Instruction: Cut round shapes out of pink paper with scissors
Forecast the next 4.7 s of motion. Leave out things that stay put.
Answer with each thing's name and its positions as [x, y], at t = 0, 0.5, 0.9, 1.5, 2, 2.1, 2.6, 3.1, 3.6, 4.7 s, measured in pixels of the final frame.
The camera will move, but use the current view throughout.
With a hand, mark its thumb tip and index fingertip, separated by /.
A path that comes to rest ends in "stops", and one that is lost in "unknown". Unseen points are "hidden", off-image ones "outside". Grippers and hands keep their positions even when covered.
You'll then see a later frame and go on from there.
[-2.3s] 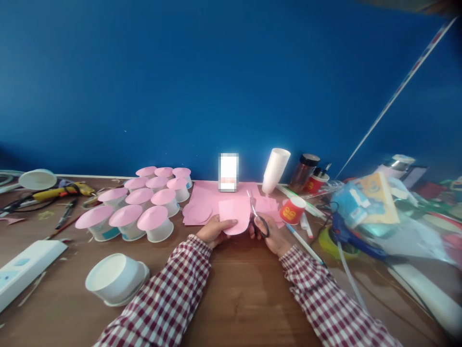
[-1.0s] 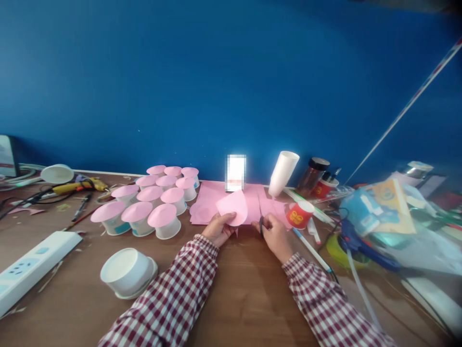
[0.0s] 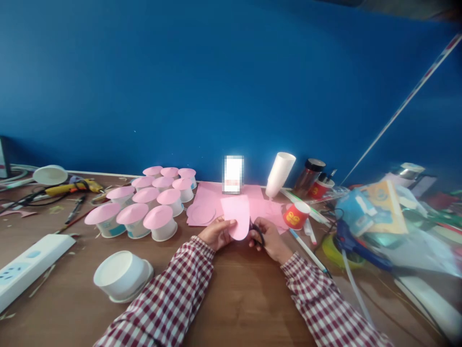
pink paper piece: [237, 216] [242, 220] [242, 221] [230, 207] stops
black-handled scissors: [252, 226] [253, 242] [253, 241] [251, 218] [248, 222] stops
left hand: [237, 222]/[244, 217] [241, 227]/[249, 227] [242, 226]/[249, 226] [233, 213]/[232, 206] [232, 211]/[230, 206] [233, 211]/[230, 205] [234, 212]/[231, 207] stops
right hand: [248, 233]/[257, 232] [243, 246]/[239, 235] [244, 244]/[240, 240] [245, 229]/[246, 217] [242, 233]/[241, 224] stops

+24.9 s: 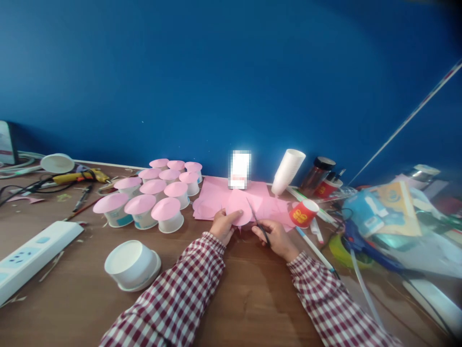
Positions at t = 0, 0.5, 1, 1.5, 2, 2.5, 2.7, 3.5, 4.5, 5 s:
black-handled scissors: [257, 224] [257, 224] [258, 222] [261, 221] [265, 215] [266, 214] [263, 216] [258, 216] stops
right hand: [252, 228]/[253, 231] [252, 227]/[254, 233] [252, 227]/[253, 231] [254, 225]/[257, 230] [261, 218]/[259, 224] [261, 216]/[258, 220] [259, 219]/[256, 221] [253, 223]/[251, 222] stops

